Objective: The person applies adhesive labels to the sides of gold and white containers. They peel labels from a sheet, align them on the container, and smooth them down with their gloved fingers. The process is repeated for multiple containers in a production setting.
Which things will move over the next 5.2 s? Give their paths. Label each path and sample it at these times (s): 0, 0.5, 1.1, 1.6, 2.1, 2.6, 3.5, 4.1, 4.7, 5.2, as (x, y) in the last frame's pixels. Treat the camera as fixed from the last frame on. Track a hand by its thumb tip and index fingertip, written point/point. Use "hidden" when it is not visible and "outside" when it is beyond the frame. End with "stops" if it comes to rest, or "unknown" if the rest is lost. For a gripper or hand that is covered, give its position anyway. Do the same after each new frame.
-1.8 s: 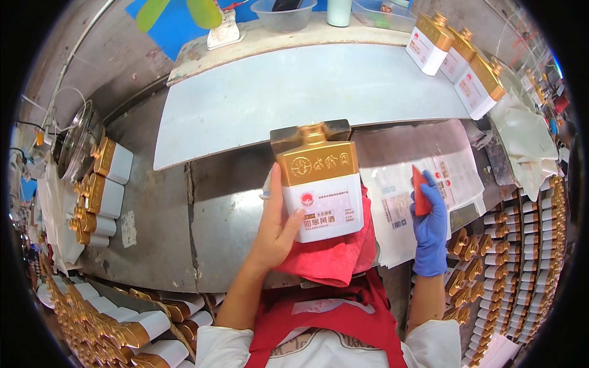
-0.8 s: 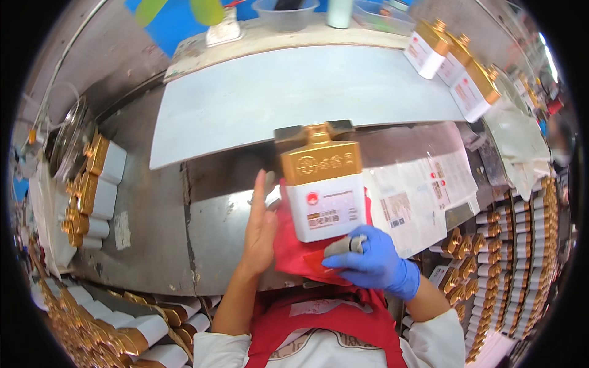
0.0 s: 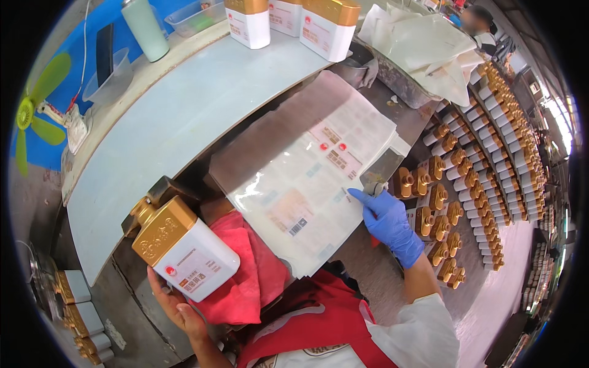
red plastic squeegee: (375, 239) (374, 256) (387, 254) (383, 245) (378, 254) (353, 310) (291, 305) (273, 271) (210, 236) (213, 226)
tiny thin decal strip: (346, 194) (355, 219) (358, 213) (363, 210) (345, 235) (307, 281) (250, 262) (205, 230) (159, 220) (163, 217)
right hand: (368, 208)/(354, 193) (366, 229)/(361, 216) (373, 223)/(365, 213) (374, 211)/(370, 205) (364, 221)/(361, 211) (322, 279)/(305, 272) (259, 269)/(254, 258) (213, 234)/(213, 226) (157, 216)/(165, 208) (162, 207)/(171, 201)

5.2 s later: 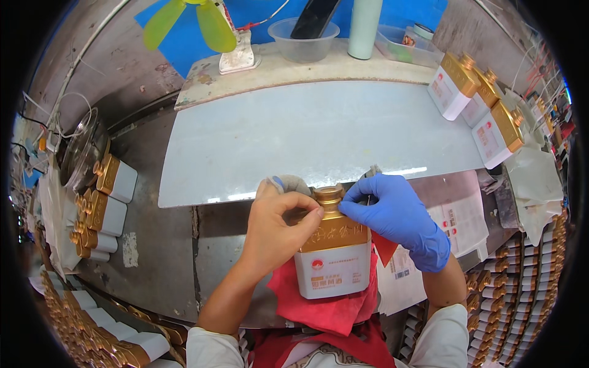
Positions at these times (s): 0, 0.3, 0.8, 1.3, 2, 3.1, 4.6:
gold and white bottle: (333, 248) (333, 248) (333, 248) (331, 248) (332, 247) (332, 248) (333, 281)
red plastic squeegee: (385, 248) (383, 246) (383, 245) (385, 244) (380, 259) (376, 282) hidden
left hand: (318, 215)/(313, 210) (317, 212)/(312, 207) (309, 210)/(307, 204) (321, 214)/(323, 191) (321, 212)/(322, 193) (323, 202)/(326, 189) (343, 255)/(340, 256)
right hand: (347, 205)/(349, 202) (346, 206)/(349, 204) (346, 206)/(348, 205) (345, 207)/(348, 205) (361, 211)/(357, 191) (373, 230)/(370, 185) (372, 294)/(338, 281)

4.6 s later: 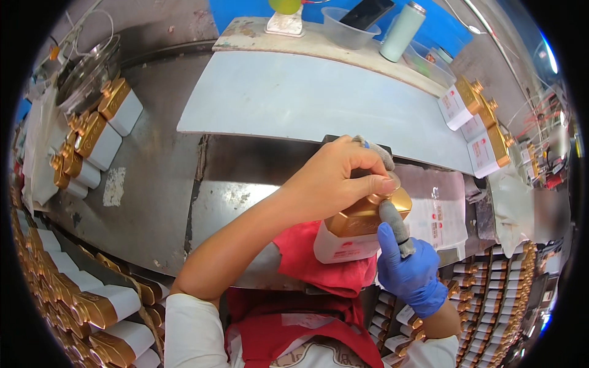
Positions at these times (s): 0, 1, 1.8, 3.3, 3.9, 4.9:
gold and white bottle: (357, 228) (371, 248) (394, 239) (388, 263) (448, 347) hidden
red plastic squeegee: hidden (428, 286) (432, 254) hidden (438, 367) hidden
left hand: (389, 186)/(379, 193) (394, 192)/(400, 186) (353, 181)/(366, 182) (285, 199)/(301, 187) (395, 207)/(387, 191) (301, 197)/(296, 187)
right hand: (386, 249)/(371, 222) (398, 242)/(396, 225) (414, 206)/(407, 198) (387, 275)/(391, 253) (460, 353)/(459, 353) (442, 332)/(436, 329)

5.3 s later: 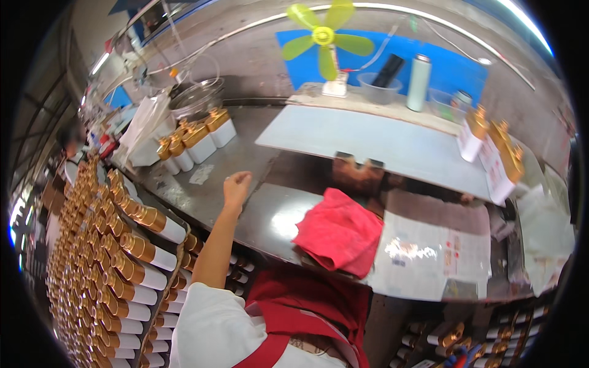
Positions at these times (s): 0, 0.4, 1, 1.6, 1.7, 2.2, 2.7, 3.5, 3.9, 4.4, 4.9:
gold and white bottle: (199, 143) (199, 143) (207, 156) (338, 206) (348, 207) (350, 209) (350, 202) (352, 208) stops
red plastic squeegee: hidden (437, 306) (445, 301) (429, 236) (429, 228) (432, 224) (380, 259) (360, 253) stops
clear label with text and barcode: (399, 253) (399, 253) (399, 253) (412, 229) (413, 216) (417, 207) (352, 213) (346, 208) stops
left hand: (249, 176)/(249, 174) (199, 138)/(187, 125) (198, 143)/(191, 143) (341, 180)/(338, 168) (361, 179)/(357, 173) (343, 205)/(333, 173) (317, 191)/(327, 180) (345, 222)/(331, 182) (345, 224)/(330, 181) (340, 217)/(329, 185) (337, 211)/(331, 185)
right hand: (459, 337)/(444, 339) (442, 285)/(435, 293) (452, 273)/(446, 277) (416, 218)/(434, 199) (416, 211)/(430, 192) (430, 198)/(435, 194) (375, 231)/(381, 227) (361, 223)/(385, 210) (356, 228)/(383, 212) (359, 228)/(382, 213) (361, 227)/(383, 214)

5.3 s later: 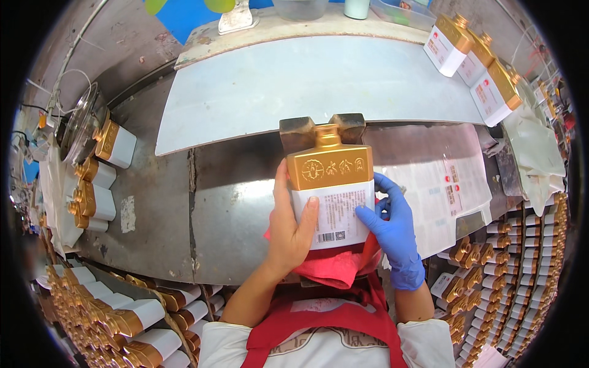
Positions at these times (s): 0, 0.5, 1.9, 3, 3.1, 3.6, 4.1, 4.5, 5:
gold and white bottle: (331, 190) (331, 189) (332, 193) (332, 188) (328, 190) (331, 192) (325, 192) (322, 192) (318, 196)
red plastic squeegee: (369, 249) (367, 242) (395, 201) (335, 226) (336, 270) (392, 242) (463, 237) (455, 181) (436, 156)
clear label with text and barcode: (336, 218) (334, 216) (337, 219) (341, 204) (335, 217) hidden hidden hidden hidden
clear label with red logo: (451, 173) (451, 173) (451, 173) (451, 173) (451, 173) (451, 173) (451, 173) (451, 173) (435, 157)
left hand: (314, 200)/(287, 162) (311, 193)/(285, 160) (306, 209)/(287, 162) (333, 240)/(281, 185) (328, 244)/(272, 191) (323, 242)/(304, 195) (320, 231)/(280, 189) (319, 231)/(279, 185) (318, 238)/(269, 197)
right hand: (355, 212)/(371, 177) (353, 199)/(370, 165) (401, 200)/(418, 182) (350, 242)/(342, 240) (355, 280)/(351, 274) (392, 211)/(385, 184) (463, 208)/(470, 200) (444, 166)/(458, 143) (420, 150)/(421, 130)

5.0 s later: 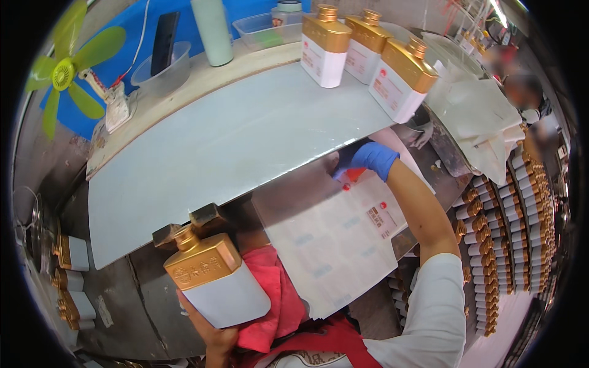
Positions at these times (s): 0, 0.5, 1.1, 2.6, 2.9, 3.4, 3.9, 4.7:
red plastic squeegee: (354, 174) (350, 165) (358, 164) (368, 237) (329, 361) (284, 349) (276, 318) (269, 318)
clear label with red logo: (347, 182) (336, 177) (336, 175) (317, 213) (255, 355) (226, 346) (211, 312) (214, 308)
left hand: (239, 308)/(180, 289) (242, 309)/(185, 287) (246, 309)/(191, 287) (260, 325)/(187, 295) (287, 349)/(268, 321) (232, 327)/(215, 318) (209, 298)/(171, 272) (227, 297)/(173, 257)
right hand: (333, 175)/(330, 152) (322, 156)/(322, 139) (326, 161)/(325, 139) (340, 202)/(340, 200) (304, 334)/(301, 319) (256, 325)/(258, 319) (256, 282)/(264, 260) (237, 286)/(248, 238)

